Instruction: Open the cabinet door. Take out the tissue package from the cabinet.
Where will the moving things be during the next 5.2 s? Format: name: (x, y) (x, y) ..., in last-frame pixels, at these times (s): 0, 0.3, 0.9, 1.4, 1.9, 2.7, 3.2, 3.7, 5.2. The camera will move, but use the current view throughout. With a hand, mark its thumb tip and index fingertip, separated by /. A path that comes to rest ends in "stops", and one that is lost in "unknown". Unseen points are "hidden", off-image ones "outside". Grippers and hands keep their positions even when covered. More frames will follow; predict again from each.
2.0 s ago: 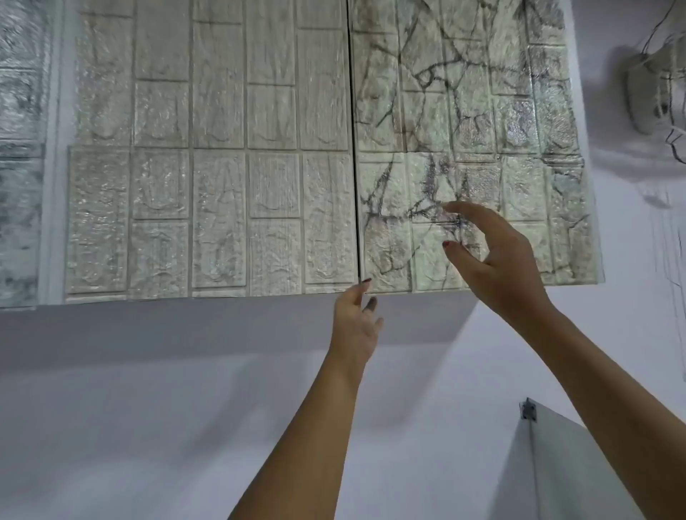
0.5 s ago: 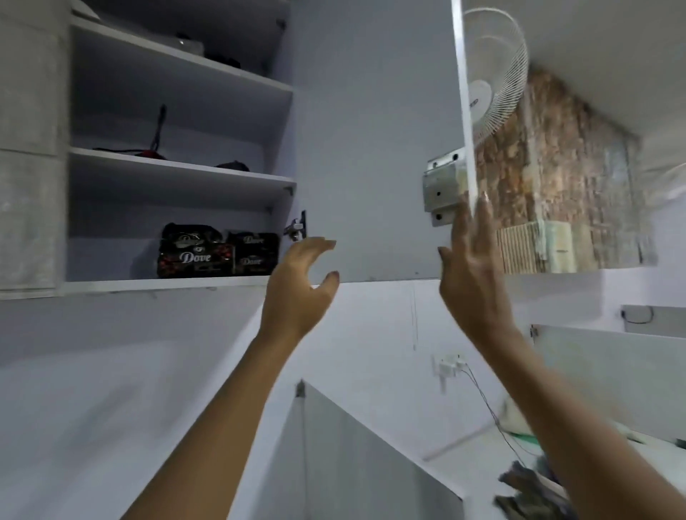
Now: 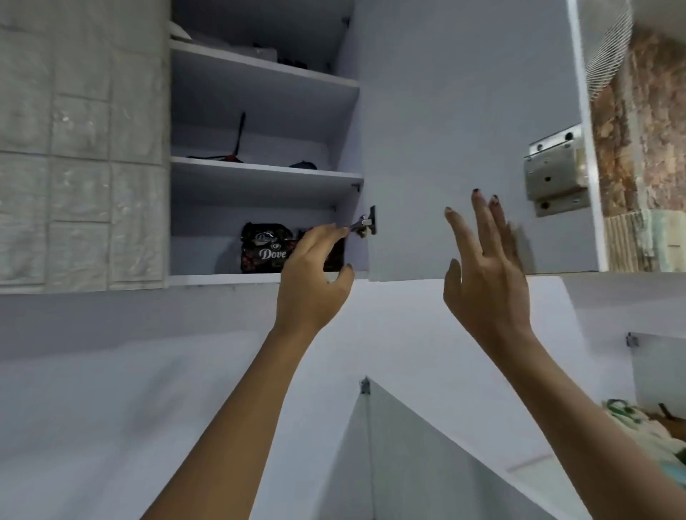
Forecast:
marble-patterned cabinet door: (477, 139) (360, 182) stops
beige brick-patterned cabinet door: (80, 148) (80, 148) (80, 148) outside outside outside outside stops
black and clear Dove tissue wrapper: (268, 256) (268, 256) (268, 256) (268, 256) (268, 256) (268, 256) (268, 256) (272, 257) outside
left hand: (347, 264)/(346, 230) (235, 267)/(242, 239) (70, 295)/(55, 245) outside unknown
right hand: (466, 262)/(456, 210) (310, 268)/(306, 256) (155, 247)/(142, 261) (87, 227)/(45, 248) outside outside (133, 255)/(105, 251) (293, 250)/(286, 245) outside

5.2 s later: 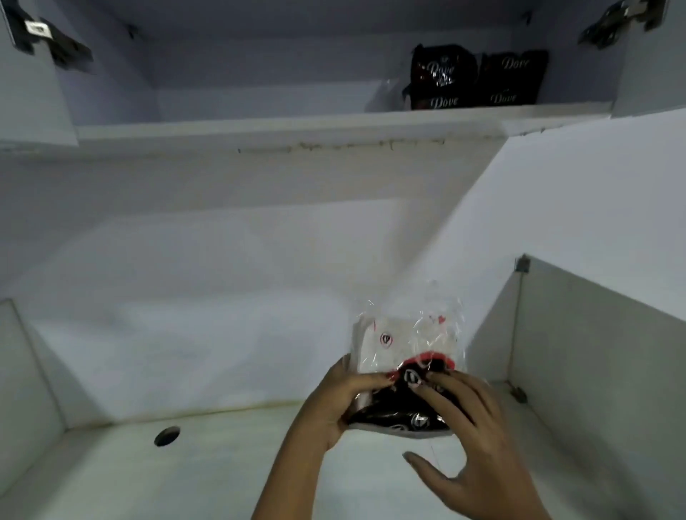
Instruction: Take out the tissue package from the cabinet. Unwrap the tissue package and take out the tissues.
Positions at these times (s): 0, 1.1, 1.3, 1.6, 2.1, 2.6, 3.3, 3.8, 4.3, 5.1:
black and clear Dove tissue wrapper: (407, 375) (409, 444) (404, 462) (383, 473) (335, 505) outside stops
stack of white tissues: (405, 348) (418, 440) (412, 459) (399, 478) (419, 458) (408, 431) (375, 464) (352, 513) stops
white tissue box with stickers: (353, 394) (353, 394) (353, 394) (353, 394) (353, 394) (353, 389) (349, 393) (322, 398) (348, 377) (345, 425)
gray square tissue box lid: hidden hidden hidden hidden hidden hidden hidden hidden (366, 383) (386, 423)
left hand: (400, 390)/(400, 365) (392, 409)/(388, 392) (391, 427)/(387, 418) (362, 433)/(366, 430) (321, 462)/(319, 468) (364, 403)/(334, 396) (363, 402)/(327, 393) (333, 404)/(303, 404) (341, 390)/(345, 386) (328, 453)/(344, 440)
right hand: (411, 440)/(415, 386) (413, 438)/(413, 439) (402, 443)/(403, 437) (390, 441)/(395, 448) (420, 427)/(425, 431) (413, 408)/(411, 413) (372, 424)/(366, 434) (353, 474)/(371, 481) (360, 382)/(363, 385) (383, 424)/(378, 393)

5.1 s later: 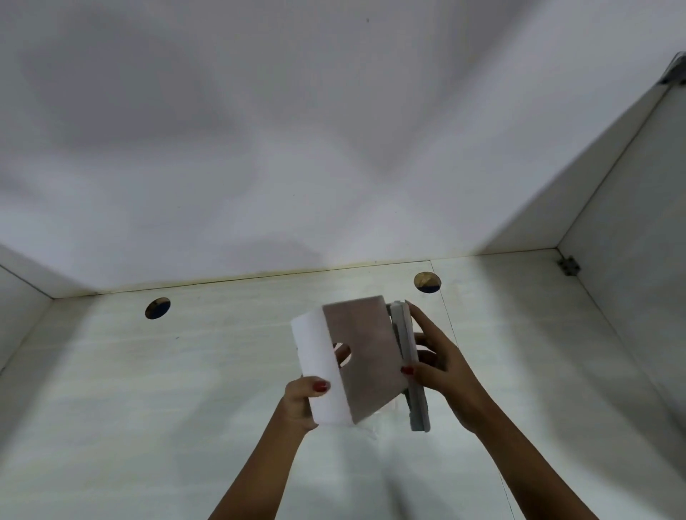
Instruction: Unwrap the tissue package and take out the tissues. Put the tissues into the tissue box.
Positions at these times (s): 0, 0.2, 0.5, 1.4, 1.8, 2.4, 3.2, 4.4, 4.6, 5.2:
stack of white tissues: (363, 390) (363, 390) (363, 390) (363, 390) (362, 377) (398, 370) (368, 415) (390, 381) (387, 380) (362, 397)
white tissue box with stickers: (348, 360) (342, 338) (345, 332) (299, 358) (296, 440) (343, 465) (343, 489) stops
gray square tissue box lid: (412, 365) (432, 341) (428, 350) (449, 353) stops
left hand: (323, 399)/(347, 361) (327, 349)/(342, 340) (313, 317)/(350, 321) (279, 353)/(312, 346) (266, 450)/(291, 421) (310, 446)/(310, 440) (341, 406)/(354, 395) (385, 360)/(373, 363) (388, 376)/(377, 358) (358, 412)/(358, 373)
right hand: (408, 375)/(400, 307) (464, 350)/(424, 332) (439, 334)/(429, 337) (375, 376)/(394, 376) (364, 382)/(397, 374) (412, 368)/(426, 364) (383, 424)/(383, 409) (397, 369)/(406, 361) (393, 374)/(403, 355) (365, 410)/(385, 366)

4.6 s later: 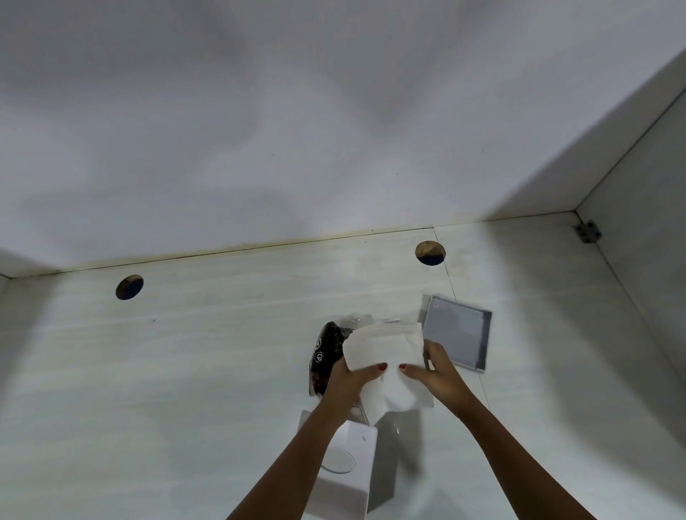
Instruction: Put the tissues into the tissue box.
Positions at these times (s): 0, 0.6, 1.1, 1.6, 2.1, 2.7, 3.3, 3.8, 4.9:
stack of white tissues: (387, 367) (358, 407) (323, 464) (324, 471) (322, 469) (328, 479) (327, 474) (326, 466) (329, 461)
left hand: (390, 368)/(376, 346) (357, 426)/(356, 373) (316, 448)/(313, 435) (306, 436)/(296, 452) (304, 427)/(278, 456) (307, 441)/(289, 459) (307, 437)/(300, 431) (315, 440)/(292, 432) (317, 480)/(295, 446)
right hand: (394, 364)/(405, 341) (366, 425)/(387, 364) (337, 447)/(351, 438) (334, 458)/(366, 436) (338, 456)/(367, 425) (342, 464)/(368, 431) (340, 455)/(367, 426) (337, 453)/(366, 429) (319, 488)/(343, 478)

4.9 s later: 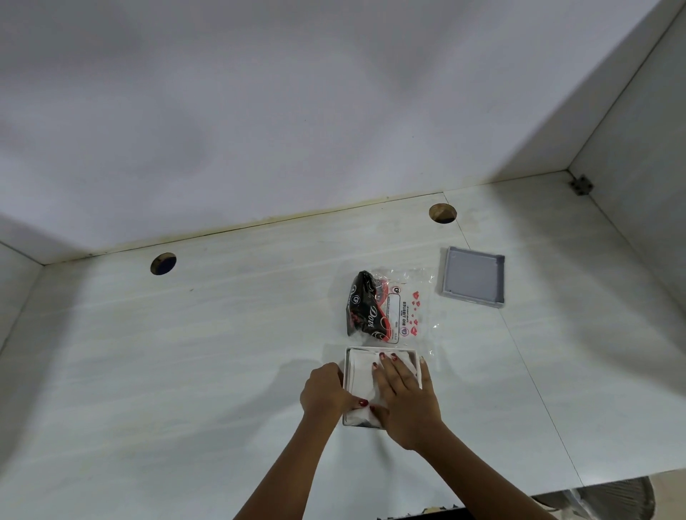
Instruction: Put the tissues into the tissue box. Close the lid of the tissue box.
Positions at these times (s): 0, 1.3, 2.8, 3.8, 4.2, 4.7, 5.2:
stack of white tissues: (375, 386) (379, 383) (423, 367) hidden hidden hidden hidden
white tissue box with stickers: (370, 407) (370, 407) (440, 363) hidden hidden (492, 374) (492, 374)
gray square tissue box lid: (474, 277) (474, 277) (479, 283) (439, 362) (433, 354) (430, 351) (438, 357)
left hand: (367, 401)/(342, 379) (368, 422)/(368, 375) (385, 347)/(383, 351) (407, 351)/(400, 347) (399, 340)/(391, 333) (396, 334)/(389, 330) (404, 341)/(396, 342)
right hand: (371, 405)/(387, 405) (392, 433)/(387, 388) (511, 335)/(498, 329) (467, 348)/(470, 365) (460, 341)/(461, 358) (455, 339)/(456, 346) (465, 340)/(464, 347)

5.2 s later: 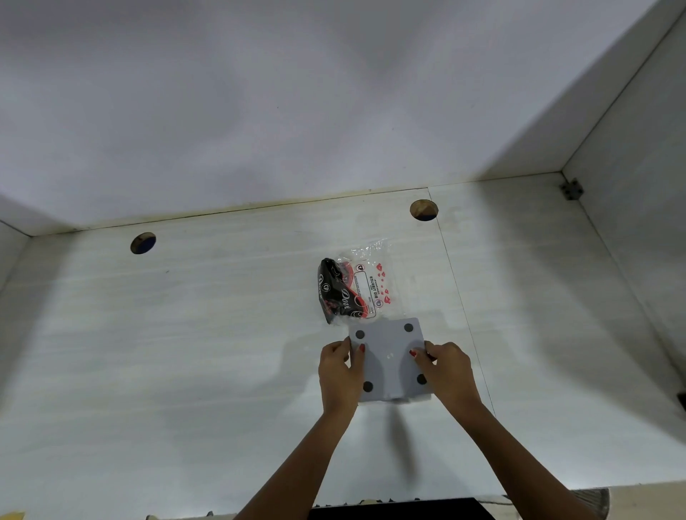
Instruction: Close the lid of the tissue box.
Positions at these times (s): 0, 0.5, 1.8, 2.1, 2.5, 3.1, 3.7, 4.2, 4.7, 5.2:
stack of white tissues: hidden hidden (370, 349) (374, 370) (374, 370) (374, 370) (374, 370) (374, 370) (374, 370) hidden
gray square tissue box lid: (389, 359) (395, 363) (415, 346) (401, 359) (391, 362) (407, 353) (431, 333) (428, 335) (417, 351) (394, 360)
left hand: (358, 341)/(353, 341) (361, 348)/(355, 341) (374, 351)/(343, 337) (343, 346)/(342, 340) (364, 362)/(353, 347) (357, 366)/(351, 358) (362, 347)/(355, 355) (359, 344)/(355, 352) (357, 342)/(352, 353) (347, 345)/(349, 366)
right hand: (418, 345)/(419, 351) (420, 350)/(421, 358) (446, 340)/(438, 350) (433, 350)/(425, 359) (422, 352)/(417, 357) (443, 351)/(429, 358) (460, 340)/(448, 342) (457, 340)/(446, 338) (448, 347)/(434, 345) (429, 349)/(418, 353)

